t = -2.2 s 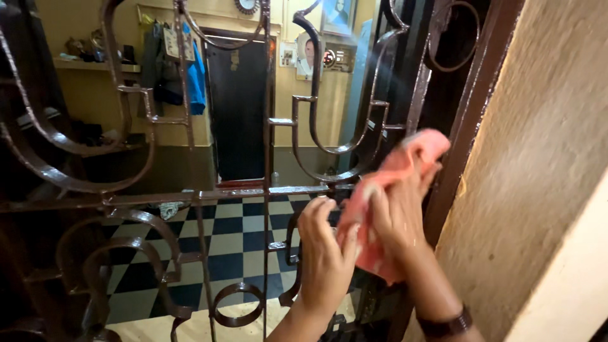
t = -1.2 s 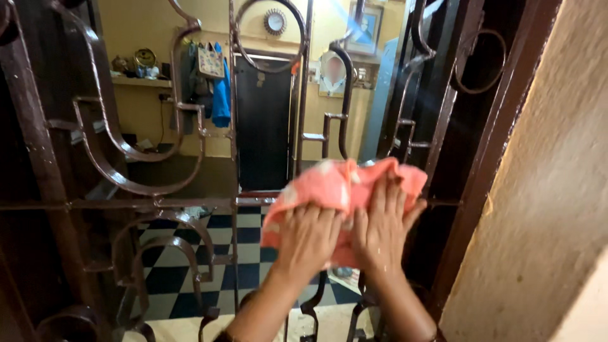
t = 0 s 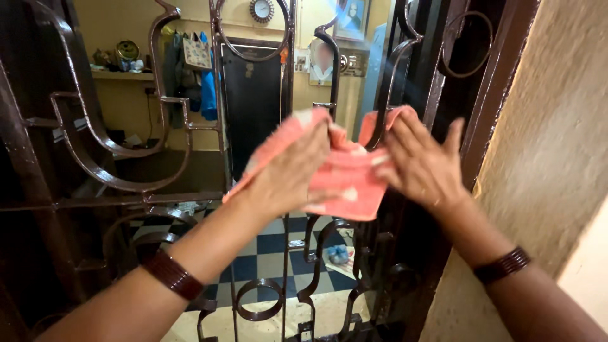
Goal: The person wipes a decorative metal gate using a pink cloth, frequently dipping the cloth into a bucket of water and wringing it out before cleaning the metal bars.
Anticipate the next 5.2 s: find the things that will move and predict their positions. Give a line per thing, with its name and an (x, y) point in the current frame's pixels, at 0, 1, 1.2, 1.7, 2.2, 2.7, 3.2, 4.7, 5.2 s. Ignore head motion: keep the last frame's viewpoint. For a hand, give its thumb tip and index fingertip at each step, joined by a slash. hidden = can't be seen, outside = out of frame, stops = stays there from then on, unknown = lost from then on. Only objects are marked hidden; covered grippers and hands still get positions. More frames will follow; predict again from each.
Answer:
pink cloth with white hearts: (337, 169) (335, 197) (324, 202) (328, 193) (329, 193) (324, 175) (322, 168) (329, 175) (341, 165)
left hand: (340, 197)/(326, 139) (369, 219)/(351, 178) (352, 238)/(337, 178) (371, 236)/(339, 174) (358, 226)/(339, 159) (327, 206)/(320, 133) (321, 204)/(326, 146) (342, 195)/(337, 134) (358, 190)/(328, 127)
right hand: (371, 174)/(384, 136) (339, 200)/(351, 172) (343, 208)/(352, 169) (346, 190)/(348, 173) (348, 197)/(366, 164) (365, 189)/(378, 147) (362, 177)/(370, 139) (360, 178)/(378, 136) (387, 149)/(392, 132)

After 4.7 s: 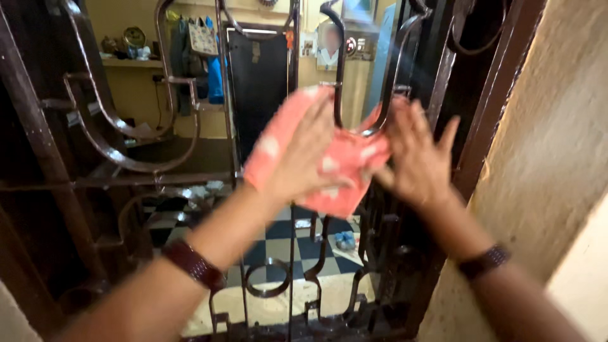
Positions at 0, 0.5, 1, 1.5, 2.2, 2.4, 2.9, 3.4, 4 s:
pink cloth with white hearts: (337, 157) (349, 147) (350, 175) (347, 152) (350, 150) (351, 144) (353, 116) (354, 81) (349, 113)
left hand: (350, 175)/(346, 114) (366, 172)/(337, 108) (342, 195)/(323, 155) (348, 145)/(336, 120) (355, 131)/(345, 103) (344, 118)/(343, 86) (351, 108)/(342, 62) (355, 65)/(343, 11) (351, 109)/(337, 70)
right hand: (368, 161)/(388, 118) (397, 131)/(402, 114) (384, 184)/(391, 162) (358, 140)/(365, 122) (382, 122)/(397, 109) (384, 114)/(392, 112) (368, 96)/(392, 60) (368, 56)/(407, 14) (356, 124)/(394, 95)

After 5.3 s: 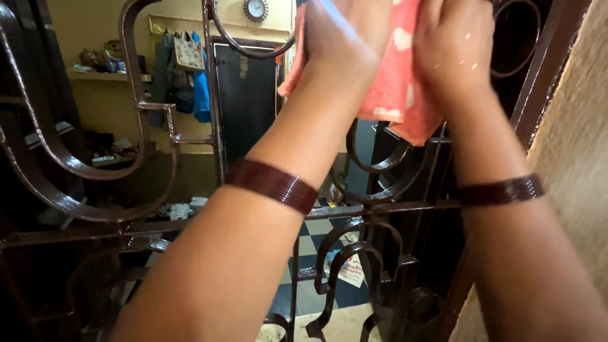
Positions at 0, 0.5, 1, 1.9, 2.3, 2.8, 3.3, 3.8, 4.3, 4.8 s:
pink cloth with white hearts: (391, 66) (385, 78) (414, 65) (343, 105) (351, 150) (127, 150) (111, 119) (133, 210) (120, 158) (148, 197)
left hand: (375, 3)/outside (362, 39)/(358, 15) outside/(376, 4) unknown
right hand: outside/(440, 2) (413, 50)/(457, 14) (447, 4)/(455, 10) (409, 56)/(431, 30) (363, 166)/(417, 137) (114, 126)/(148, 61) (115, 75)/(139, 59) (122, 207)/(178, 150) (108, 140)/(166, 86) (149, 202)/(180, 159)

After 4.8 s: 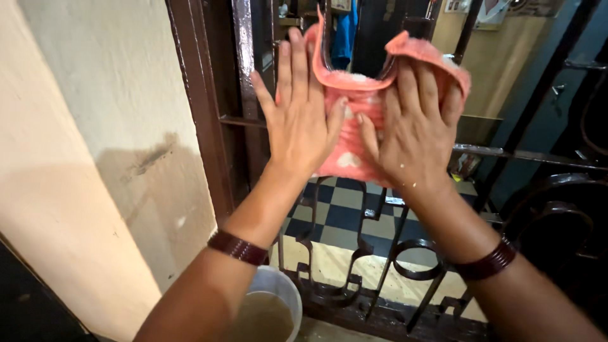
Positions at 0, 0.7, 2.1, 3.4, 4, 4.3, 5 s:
pink cloth with white hearts: (355, 112) (354, 126) (347, 175) (341, 162) (338, 153) (335, 175) (334, 241)
left hand: (343, 102)/(310, 50) (371, 170)/(360, 135) (354, 155)/(340, 133) (360, 168)/(337, 139) (344, 151)/(330, 118) (343, 194)/(327, 163) (339, 249)/(329, 228)
right hand: (358, 116)/(393, 78) (346, 126)/(365, 80) (364, 144)/(362, 138) (333, 168)/(356, 134) (334, 144)/(355, 119) (322, 178)/(363, 145) (349, 241)/(370, 232)

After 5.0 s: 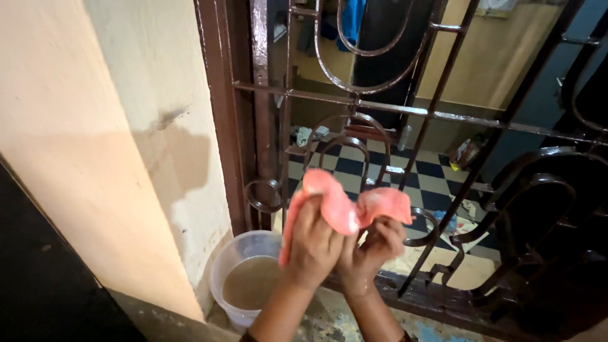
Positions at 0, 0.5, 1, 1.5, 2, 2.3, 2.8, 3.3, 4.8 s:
pink cloth with white hearts: (342, 211) (334, 157) (342, 162) (331, 158) (327, 149) (335, 153) (329, 161) (334, 186) (335, 176)
left hand: (347, 218)/(339, 196) (332, 167)/(337, 138) (340, 183)/(332, 147) (327, 132)/(346, 130) (331, 129)/(347, 131) (350, 157)/(337, 134) (355, 125)/(351, 113) (344, 126)/(348, 121) (351, 175)/(328, 137)
right hand: (356, 212)/(376, 204) (352, 155)/(361, 131) (359, 191)/(367, 163) (350, 138)/(356, 137) (349, 139)/(355, 136) (340, 167)/(367, 140) (346, 133)/(355, 119) (347, 139)/(354, 127) (337, 177)/(364, 146)

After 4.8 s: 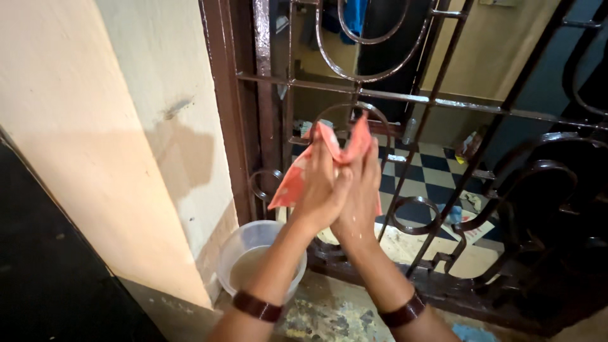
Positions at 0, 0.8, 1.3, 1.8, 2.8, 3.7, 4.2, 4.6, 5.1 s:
pink cloth with white hearts: (331, 166) (339, 163) (326, 164) (324, 162) (386, 245) (382, 206) (388, 217) (381, 192) (389, 171)
left hand: (346, 164)/(324, 128) (355, 140)/(336, 123) (348, 157)/(325, 125) (349, 154)/(330, 123) (354, 230)/(363, 232) (378, 203)/(357, 183) (371, 219)/(368, 212) (376, 191)/(371, 180) (375, 178)/(371, 164)
right hand: (332, 167)/(359, 136) (331, 160)/(353, 129) (329, 160)/(356, 130) (330, 160)/(351, 126) (442, 244)/(425, 225) (389, 196)/(403, 181) (375, 228)/(404, 204) (393, 199)/(402, 192) (388, 178)/(406, 166)

